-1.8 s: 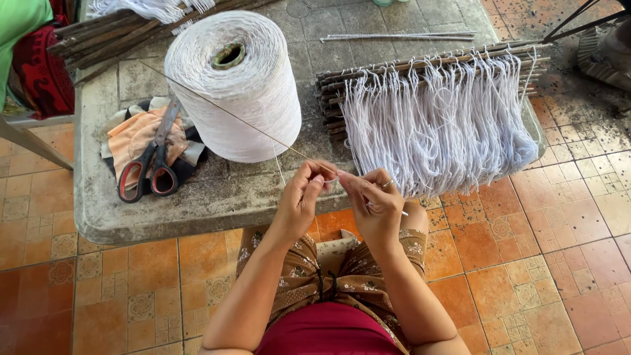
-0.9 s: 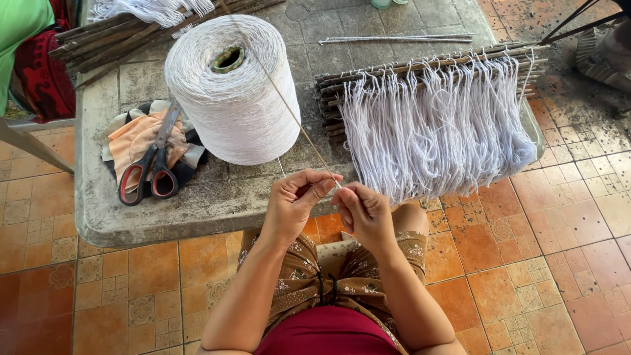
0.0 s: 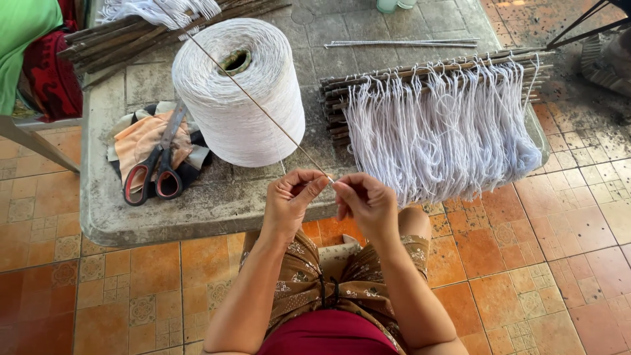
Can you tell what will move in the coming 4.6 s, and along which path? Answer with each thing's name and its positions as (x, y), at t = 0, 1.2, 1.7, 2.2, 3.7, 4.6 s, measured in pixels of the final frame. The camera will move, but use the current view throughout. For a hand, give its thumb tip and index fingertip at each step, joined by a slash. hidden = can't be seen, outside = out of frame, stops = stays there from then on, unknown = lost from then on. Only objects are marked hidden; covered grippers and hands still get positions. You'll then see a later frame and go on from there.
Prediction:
thin wooden stick: (284, 132) (307, 137) (309, 128) (296, 134) (299, 139) (306, 135)
strand of white thread: (284, 172) (284, 173) (283, 172) (283, 173) (283, 187) (282, 175)
left hand: (328, 179)/(325, 177) (336, 182)/(332, 180) (339, 180)/(336, 178) (335, 188)/(337, 184) (332, 184)/(336, 162) (339, 181)/(339, 177)
right hand: (336, 187)/(337, 190) (327, 195)/(335, 190) (343, 193)/(335, 191) (350, 191)/(338, 209) (347, 187)/(339, 175) (342, 189)/(337, 199)

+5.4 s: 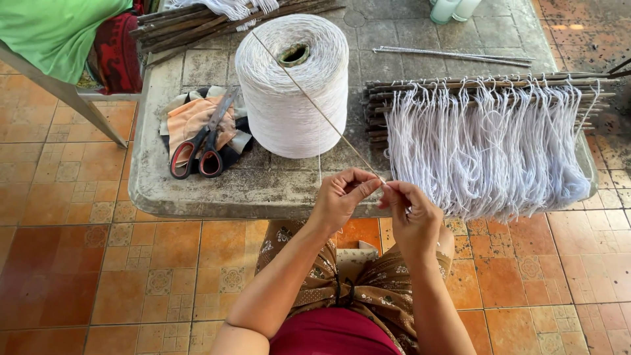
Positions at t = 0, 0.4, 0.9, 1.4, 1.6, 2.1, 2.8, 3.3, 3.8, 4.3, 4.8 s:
thin wooden stick: (347, 141) (360, 139) (355, 138) (349, 146) (350, 149) (366, 162) (373, 155) (372, 153) (371, 157) (369, 153) (371, 161)
strand of white thread: (320, 176) (321, 178) (325, 174) (320, 179) (312, 186) (316, 193) (316, 186) (322, 177) (330, 172) stops
left hand: (381, 182)/(378, 179) (379, 186)/(378, 181) (386, 188)/(389, 182) (379, 186)/(380, 175) (383, 191)/(388, 182) (394, 194)/(386, 197) (393, 187)/(389, 183) (387, 185)/(387, 181) (385, 182)/(380, 181) (389, 178)/(388, 175) (386, 178)/(383, 175)
right hand: (388, 190)/(385, 191) (379, 197)/(370, 196) (391, 202)/(379, 206) (386, 205)/(376, 218) (386, 207)/(375, 218) (387, 202)/(383, 205) (390, 195)/(384, 201) (395, 197)/(379, 202) (385, 191)/(389, 192) (395, 189)/(392, 190) (385, 190)/(390, 188)

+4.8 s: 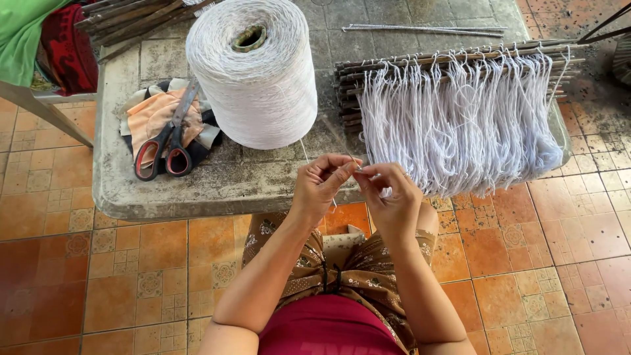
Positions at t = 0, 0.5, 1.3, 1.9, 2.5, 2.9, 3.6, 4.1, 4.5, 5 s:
thin wooden stick: (343, 146) (333, 136) (349, 146) (352, 144) (350, 146) (354, 150) (349, 152) (349, 150) (357, 156) (360, 155)
left hand: (359, 162)/(357, 159) (357, 168)/(353, 165) (378, 170)/(368, 170) (370, 174)/(367, 169) (368, 171)/(365, 168) (371, 169)/(369, 165) (367, 168)/(362, 167) (365, 171)/(362, 168) (377, 163)/(370, 166) (373, 168)/(374, 164)
right hand: (360, 174)/(365, 172) (363, 179)/(356, 184) (368, 178)/(367, 180) (368, 184)/(361, 186) (370, 181)/(361, 186) (372, 179)/(364, 180) (369, 176)/(372, 173) (363, 185)/(364, 173) (373, 174)/(373, 173) (380, 181)/(370, 191)

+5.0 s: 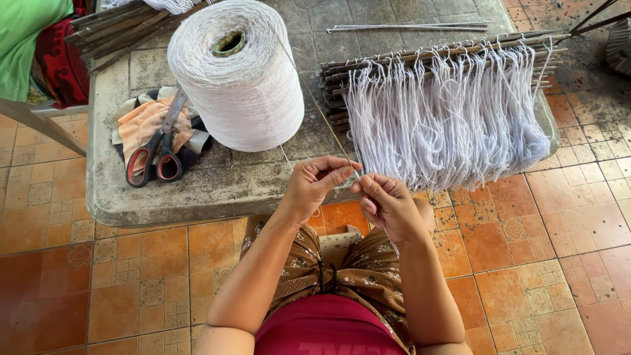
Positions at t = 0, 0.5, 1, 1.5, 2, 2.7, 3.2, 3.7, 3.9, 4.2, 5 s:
thin wooden stick: (344, 153) (345, 157) (343, 164) (332, 159) (336, 159) (337, 165) (345, 159) (345, 159) (345, 160) (344, 165) (342, 165)
left hand: (355, 166)/(357, 161) (359, 175)/(356, 169) (351, 172)/(343, 166) (348, 175)/(339, 171) (345, 170)/(350, 158) (342, 170)/(348, 165) (346, 170)/(349, 167) (343, 167)/(349, 151) (351, 170)/(355, 157) (342, 168)/(351, 161) (349, 164)/(344, 165)
right hand: (366, 178)/(357, 189) (362, 181)/(353, 188) (349, 177)/(347, 177) (347, 183)/(338, 186) (350, 183)/(342, 183) (353, 187)/(343, 194) (356, 178)/(352, 177) (357, 177)/(354, 162) (356, 180)/(353, 166) (354, 180)/(349, 187) (353, 180)/(345, 186)

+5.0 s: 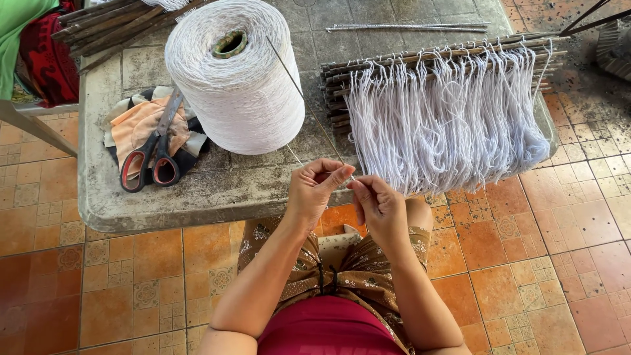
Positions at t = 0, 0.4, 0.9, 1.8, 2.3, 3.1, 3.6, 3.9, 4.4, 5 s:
strand of white thread: (298, 159) (297, 160) (299, 159) (294, 168) (292, 171) (299, 163) (294, 162) (296, 162) (286, 164) (288, 164)
left hand: (354, 168)/(349, 169) (357, 171)/(358, 167) (346, 170)/(350, 155) (359, 180)/(350, 170) (358, 178)/(358, 170) (353, 171)/(354, 164) (355, 172)/(353, 164) (362, 181)/(360, 175) (351, 174)/(348, 169) (356, 176)/(349, 173)
right hand: (357, 184)/(349, 189) (362, 186)/(352, 194) (358, 185)/(349, 191) (359, 189)/(351, 196) (363, 184)/(352, 189) (362, 185)/(356, 169) (362, 182)/(353, 192) (363, 190)/(364, 204) (360, 178)/(358, 177) (352, 188)/(354, 183)

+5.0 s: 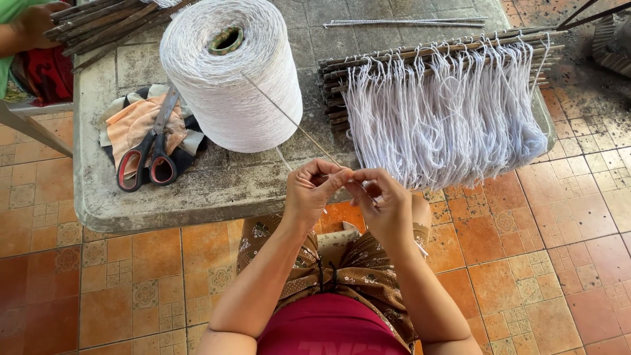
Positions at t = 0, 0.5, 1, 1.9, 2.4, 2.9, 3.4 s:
left hand: (353, 173)/(347, 169) (350, 171)/(342, 166) (347, 175)/(347, 169) (348, 171)/(342, 168) (346, 178)/(348, 172) (347, 175)/(352, 167) (339, 179)/(341, 161)
right hand: (349, 185)/(351, 180) (357, 177)/(357, 173) (359, 181)/(348, 192) (343, 188)/(346, 179) (357, 183)/(348, 197) (355, 182)/(345, 184) (352, 183)/(346, 188)

